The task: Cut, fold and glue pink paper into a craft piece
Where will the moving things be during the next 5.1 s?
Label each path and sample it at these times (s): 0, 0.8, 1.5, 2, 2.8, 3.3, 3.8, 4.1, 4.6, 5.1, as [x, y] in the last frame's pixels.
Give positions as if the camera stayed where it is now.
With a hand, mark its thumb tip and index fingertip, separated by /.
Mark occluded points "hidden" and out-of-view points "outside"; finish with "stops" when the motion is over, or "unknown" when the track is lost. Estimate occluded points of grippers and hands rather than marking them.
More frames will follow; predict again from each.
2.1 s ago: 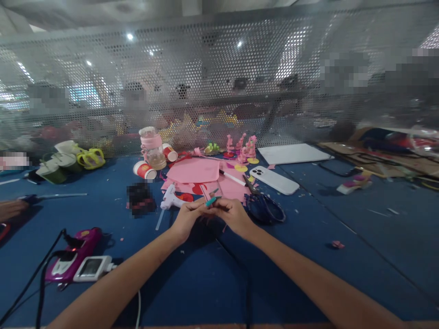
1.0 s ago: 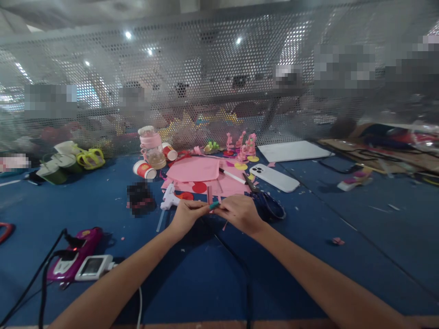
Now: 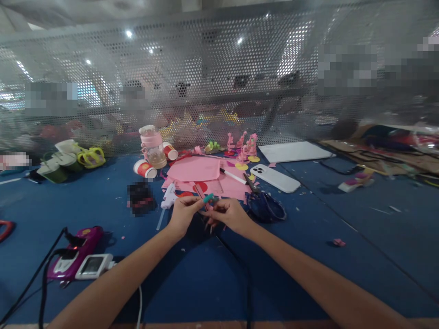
small pink paper strip craft piece: [204, 199] [208, 199] [207, 201] [206, 203] [207, 204] [208, 203] [209, 205] [210, 204] [209, 206] [214, 207]
left hand: [209, 199]/[208, 204] [215, 207]/[214, 206] [214, 205]/[212, 208] [205, 197]/[203, 207] [212, 204]/[213, 206] [213, 205]/[214, 206] [211, 206]/[208, 203] [209, 201]/[209, 202] [209, 201]/[208, 202] [218, 213]/[219, 207]
right hand: [203, 214]/[211, 218] [207, 215]/[209, 216] [205, 216]/[201, 216] [204, 210]/[205, 217] [210, 208]/[209, 213] [206, 211]/[207, 212] [204, 210]/[204, 211] [205, 206]/[205, 213] [206, 207]/[206, 217] [213, 210]/[211, 214]

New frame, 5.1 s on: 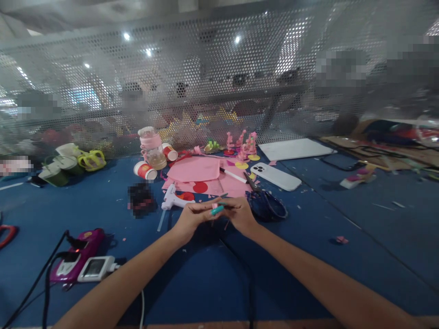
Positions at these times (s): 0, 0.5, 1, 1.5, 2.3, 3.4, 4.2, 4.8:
left hand: [219, 213]/[219, 207] [211, 204]/[210, 207] [212, 203]/[216, 198] [212, 204]/[216, 203] [212, 202]/[217, 205] [215, 206]/[217, 206] [211, 201]/[213, 203] [213, 204]/[215, 202]
right hand: [213, 210]/[212, 214] [206, 210]/[203, 213] [210, 201]/[209, 212] [210, 201]/[208, 217] [211, 203]/[206, 216] [208, 205]/[199, 204] [209, 204]/[204, 206] [207, 206]/[201, 203]

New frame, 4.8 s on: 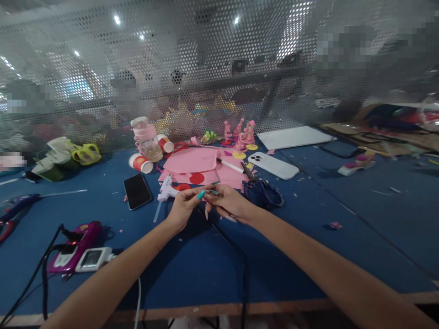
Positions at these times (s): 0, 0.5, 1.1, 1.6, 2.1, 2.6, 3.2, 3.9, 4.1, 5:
small pink paper strip craft piece: [205, 195] [204, 194] [206, 189] [206, 193] [206, 190] [205, 190] [205, 198] [207, 205] [207, 204] [209, 200]
left hand: [207, 194]/[209, 193] [205, 192]/[207, 193] [203, 191]/[204, 190] [208, 194]/[209, 196] [209, 195]/[207, 194] [199, 188]/[197, 195] [205, 192]/[201, 202] [208, 196]/[201, 206] stops
right hand: [200, 197]/[195, 195] [202, 192]/[197, 192] [208, 183]/[204, 198] [203, 190]/[199, 196] [206, 185]/[201, 198] [203, 188]/[210, 199] [202, 205]/[205, 198] [203, 209]/[209, 209] [204, 208]/[206, 207] [208, 201]/[207, 203]

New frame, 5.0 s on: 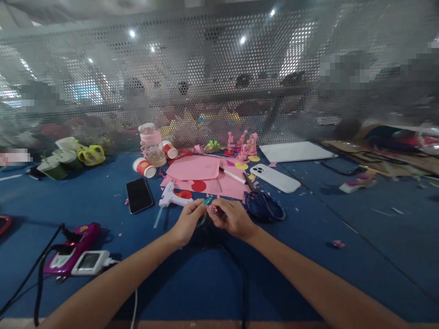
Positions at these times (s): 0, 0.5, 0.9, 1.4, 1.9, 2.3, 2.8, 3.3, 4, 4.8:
small pink paper strip craft piece: [212, 208] [207, 203] [207, 203] [211, 209] [193, 194] [197, 196] [195, 194] [196, 193] [199, 194] [202, 197]
large dark-handled scissors: [260, 200] [260, 200] [260, 200] [260, 200] [251, 193] [253, 194] [251, 179] [238, 194] [236, 202] [234, 203]
left hand: [209, 203]/[207, 213] [207, 201]/[202, 211] [207, 199]/[205, 206] [214, 211]/[219, 202] [199, 191]/[195, 190] [202, 196]/[198, 188] [201, 195]/[193, 188] [201, 194]/[196, 184] [207, 197]/[199, 186] [205, 202]/[202, 188]
right hand: [210, 210]/[210, 211] [208, 197]/[208, 209] [208, 195]/[209, 208] [204, 209]/[213, 215] [242, 193]/[249, 183] [252, 204]/[256, 194] [251, 189]/[259, 179] [236, 200]/[242, 198] [230, 207]/[241, 207] [234, 210]/[242, 208]

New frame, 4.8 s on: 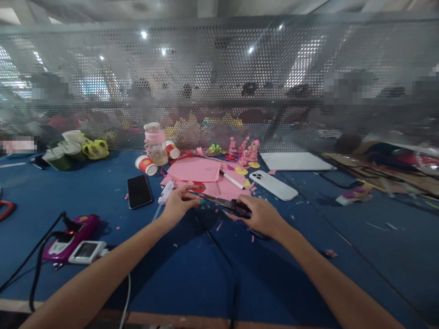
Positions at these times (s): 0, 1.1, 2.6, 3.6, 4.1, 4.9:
small pink paper strip craft piece: [201, 197] [202, 199] [204, 200] [206, 203] [208, 204] [206, 200]
large dark-handled scissors: [232, 206] [232, 207] [238, 212] [240, 216] stops
left hand: [204, 202]/[201, 188] [204, 206]/[203, 191] [208, 205]/[204, 192] [210, 209]/[207, 194] [210, 212]/[210, 195] [210, 206]/[207, 194]
right hand: [231, 212]/[239, 211] [229, 213]/[239, 212] [228, 219]/[241, 218] [230, 224]/[242, 221] stops

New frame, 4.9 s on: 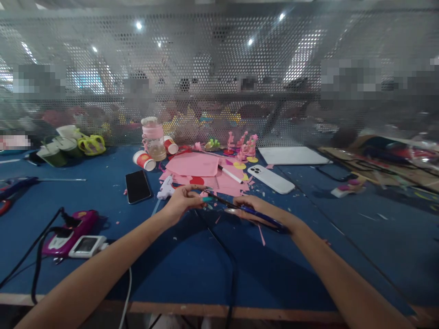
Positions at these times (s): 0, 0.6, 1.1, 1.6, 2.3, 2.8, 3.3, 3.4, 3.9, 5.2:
large dark-handled scissors: [239, 208] [240, 209] [240, 211] [240, 192] [241, 188] [240, 192] [240, 198] stops
left hand: [208, 200]/[205, 188] [209, 204]/[206, 190] [208, 203]/[206, 190] [207, 197]/[201, 181] [207, 195]/[199, 189] [200, 197]/[202, 191] [195, 198]/[204, 188] [195, 199]/[205, 190] [199, 193]/[200, 201] [207, 194]/[199, 205]
right hand: [228, 216]/[239, 214] [226, 216]/[238, 217] [226, 217]/[240, 217] [237, 198]/[244, 196] [243, 194]/[249, 189] [245, 197]/[242, 190] [209, 193]/[209, 206] [204, 191]/[203, 205] [207, 191]/[208, 205] [203, 203]/[203, 203]

